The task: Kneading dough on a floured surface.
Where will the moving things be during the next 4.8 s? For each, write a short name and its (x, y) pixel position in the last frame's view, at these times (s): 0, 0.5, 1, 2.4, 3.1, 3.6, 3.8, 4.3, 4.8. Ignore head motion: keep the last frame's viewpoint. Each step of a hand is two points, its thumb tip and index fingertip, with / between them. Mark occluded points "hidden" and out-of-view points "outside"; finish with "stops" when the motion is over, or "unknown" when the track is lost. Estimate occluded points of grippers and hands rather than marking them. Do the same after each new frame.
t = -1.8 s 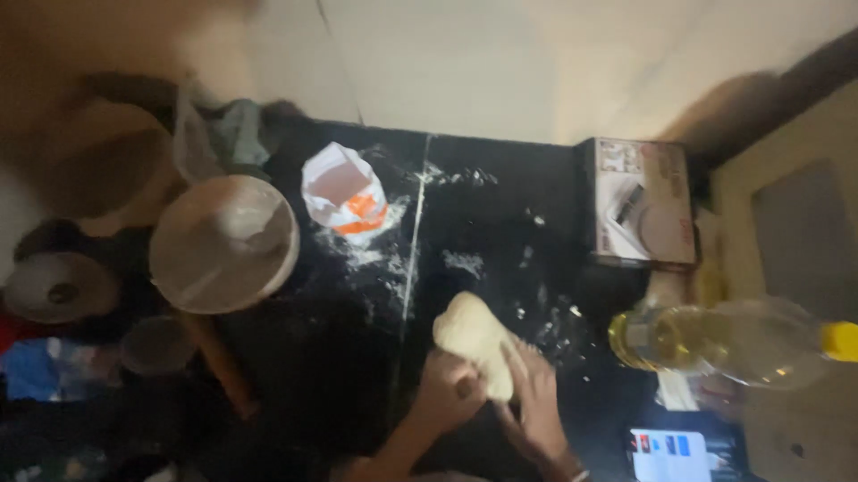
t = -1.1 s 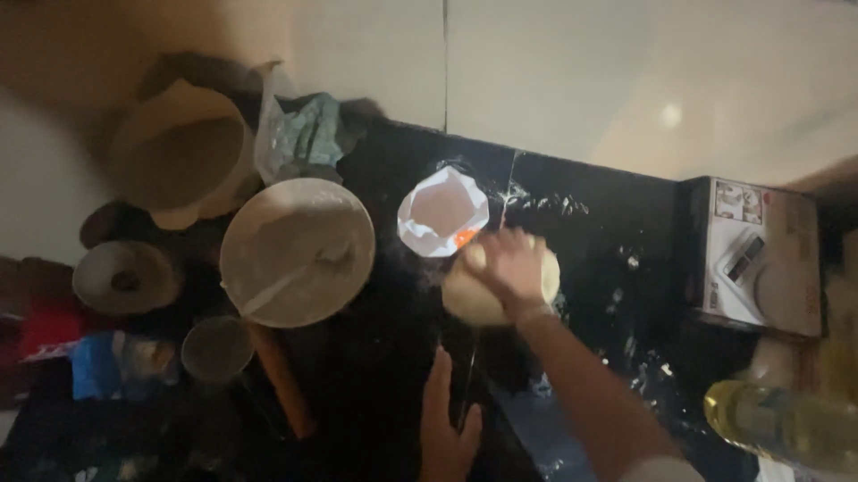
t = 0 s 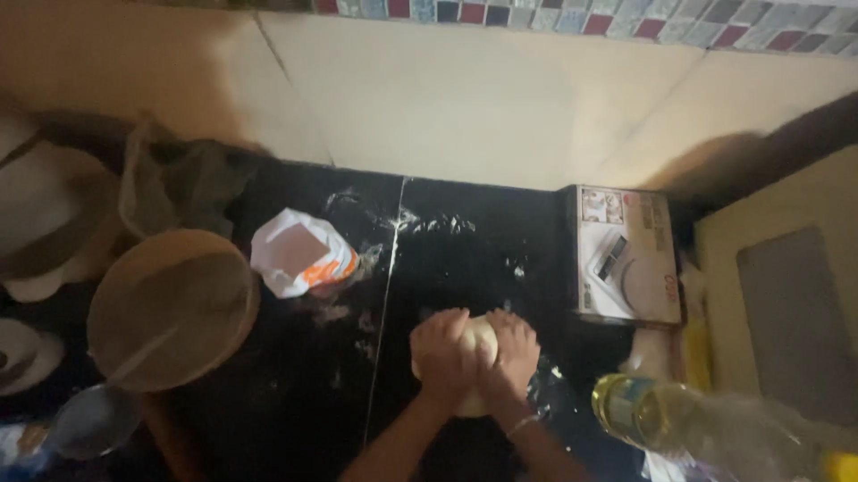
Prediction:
pale dough lump: (473, 361) (460, 317) (438, 463) (429, 328) (421, 456) (421, 326) (429, 313) (419, 417) (429, 481)
left hand: (485, 343)/(466, 312) (471, 280)/(465, 276) outside/(421, 456) (440, 291)/(433, 296) (434, 468)/(428, 477) (448, 280)/(443, 281) (466, 259)/(453, 261) (420, 380)/(418, 375) outside/(425, 461)
right hand: (477, 344)/(488, 315) (475, 284)/(479, 277) outside (445, 301)/(452, 300) (451, 479)/(452, 472) (467, 298)/(473, 291) (453, 301)/(474, 311) (474, 419)/(482, 420) outside/(441, 462)

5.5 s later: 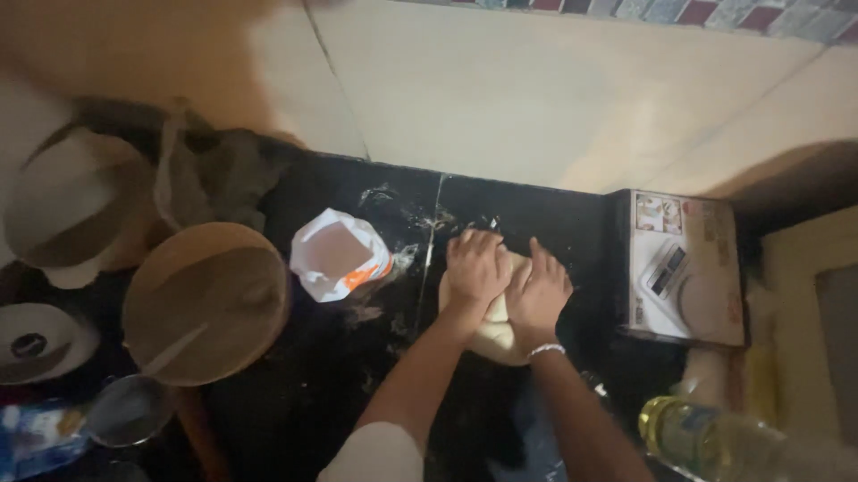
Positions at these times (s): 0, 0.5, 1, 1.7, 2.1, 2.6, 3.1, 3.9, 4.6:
pale dough lump: (492, 305) (482, 439) outside (491, 330) (480, 373) outside (479, 440) (471, 380) outside
left hand: (503, 249)/(502, 242) (452, 416)/(451, 406) outside/(470, 464) (485, 289)/(480, 274) (484, 334)/(481, 324) outside (486, 438)/(479, 433) (497, 291)/(474, 302) outside
right hand: (526, 265)/(531, 241) (525, 447)/(523, 440) outside (508, 292)/(510, 280) (486, 343)/(487, 332) outside (499, 436)/(518, 419) (493, 395)/(501, 413) outside/(483, 475)

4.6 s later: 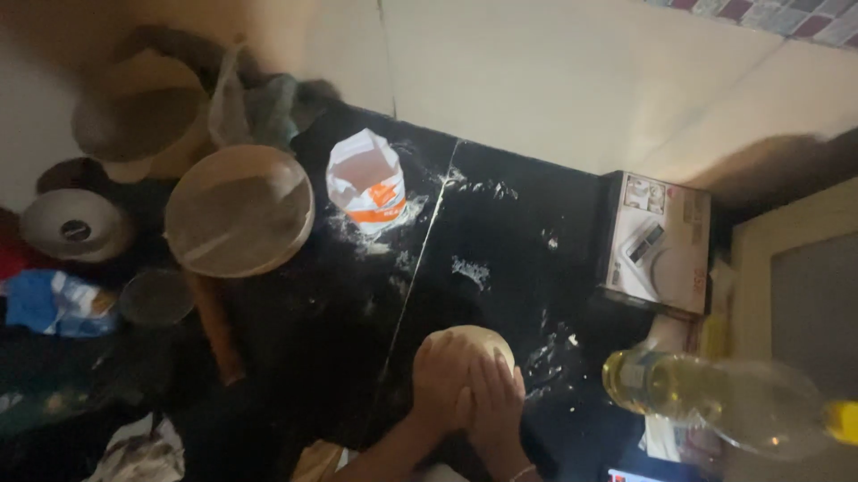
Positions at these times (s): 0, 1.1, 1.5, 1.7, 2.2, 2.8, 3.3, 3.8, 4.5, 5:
pale dough lump: (469, 361) (483, 273) (463, 357) (461, 349) (486, 244) (494, 265) (473, 359) (479, 309) (483, 273) (463, 344)
left hand: (472, 378)/(472, 345) (521, 233)/(501, 238) (477, 346)/(472, 314) (474, 368)/(468, 336) (516, 212)/(507, 198) (534, 197)/(519, 208) (489, 344)/(489, 320) (503, 303)/(495, 270) (531, 189)/(534, 201) (496, 332)/(481, 335)
right hand: (466, 387)/(473, 359) (533, 281)/(518, 301) (473, 359)/(476, 327) (485, 371)/(478, 350) (524, 228)/(525, 224) (518, 286)/(511, 302) (495, 354)/(491, 324) (502, 299)/(506, 286) (501, 307)/(506, 303) (491, 346)/(486, 322)

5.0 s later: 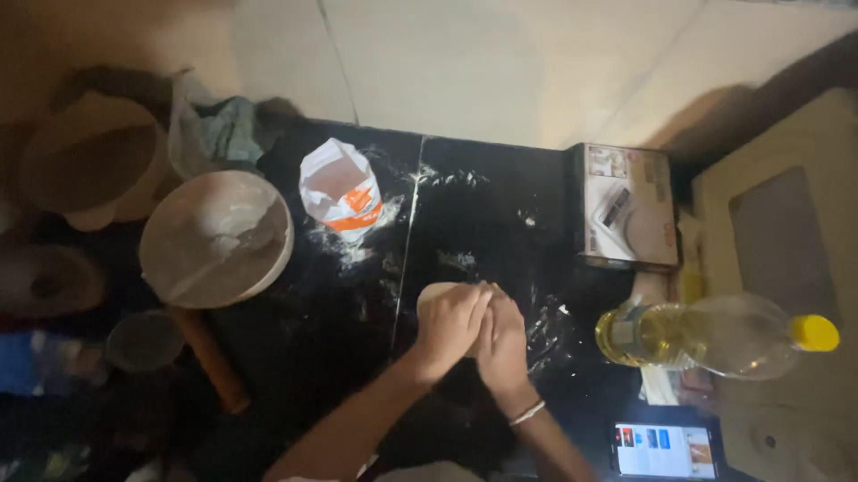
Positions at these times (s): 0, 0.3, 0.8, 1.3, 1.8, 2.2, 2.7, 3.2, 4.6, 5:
pale dough lump: (463, 315) (462, 323) (465, 215) (456, 246) (487, 326) (501, 311) (486, 274) (435, 283) (438, 302) (435, 298)
left hand: (490, 298)/(477, 304) (470, 339)/(465, 339) (489, 178)/(481, 180) (507, 197)/(485, 217) (505, 291)/(506, 275) (527, 330)/(513, 293) (503, 282)/(512, 257) (447, 320)/(451, 300) (415, 336)/(419, 321) (372, 316)/(371, 301)
right hand: (488, 311)/(480, 292) (470, 352)/(471, 328) (491, 201)/(496, 185) (482, 270)/(485, 276) (521, 357)/(515, 339) (548, 365)/(552, 333) (535, 350)/(541, 350) (459, 239)/(461, 251) (448, 295)/(454, 300) (406, 299)/(412, 290)

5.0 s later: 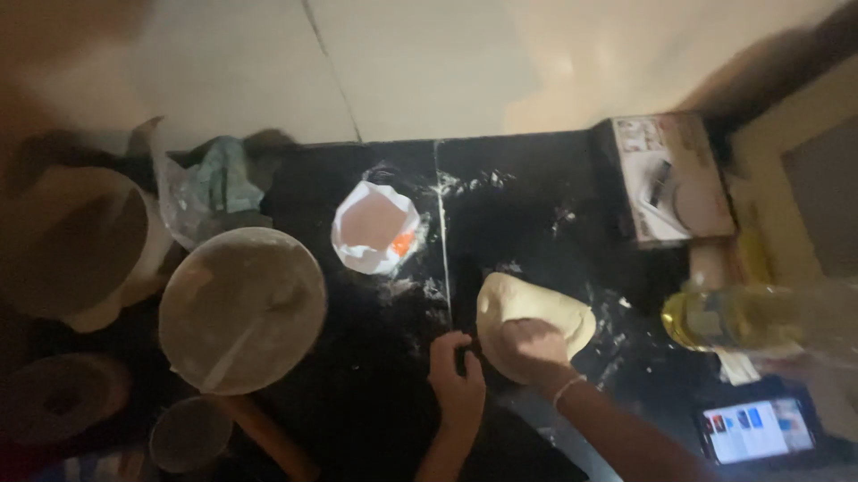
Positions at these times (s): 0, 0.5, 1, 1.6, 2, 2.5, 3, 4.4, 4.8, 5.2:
pale dough lump: (531, 325) (532, 264) (600, 347) (586, 297) (534, 236) (563, 324) (556, 347) (562, 341) (553, 349) (542, 236)
left hand: (472, 358)/(468, 342) (467, 380)/(463, 363) (545, 314)/(547, 293) (578, 278)/(548, 247) (537, 162)/(531, 176) (597, 300)/(575, 310) (577, 373)/(563, 337) (583, 307)/(573, 304) (581, 369)/(568, 333) (554, 205)/(544, 176)
right hand: (498, 330)/(503, 320) (496, 217)/(511, 208) (641, 355)/(639, 368) (570, 281)/(569, 260) (542, 189)/(554, 221) (578, 263)/(565, 261) (556, 378)/(552, 348) (563, 343)/(555, 316) (539, 380)/(532, 372) (557, 203)/(557, 200)

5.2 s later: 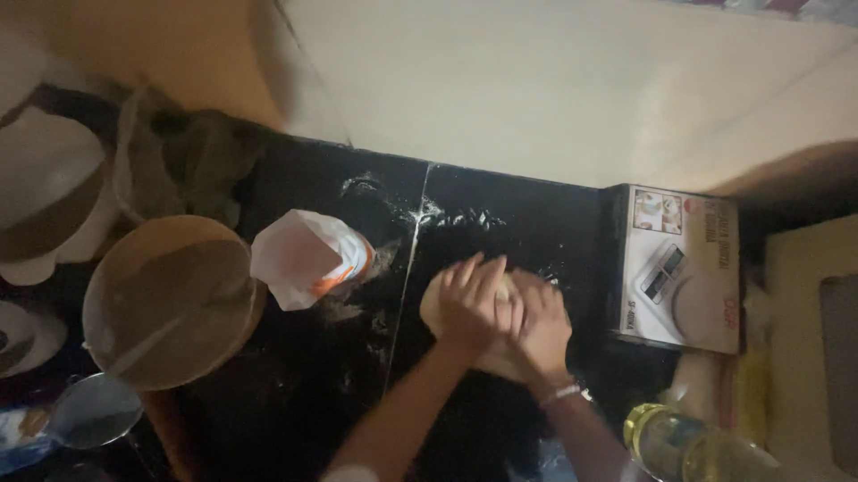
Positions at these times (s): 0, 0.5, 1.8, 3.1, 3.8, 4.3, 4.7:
pale dough lump: (485, 321) (475, 346) (492, 292) (469, 375) (473, 371) (457, 462) (469, 365)
left hand: (509, 291)/(506, 256) (524, 271)/(508, 270) (527, 245)/(528, 228) (499, 349)/(486, 362) (505, 305)/(489, 326) outside (488, 355)/(475, 358)
right hand: (509, 292)/(513, 286) (501, 367)/(502, 366) (545, 255)/(543, 271) (506, 352)/(513, 328) (531, 381)/(525, 381) outside (492, 363)/(495, 355)

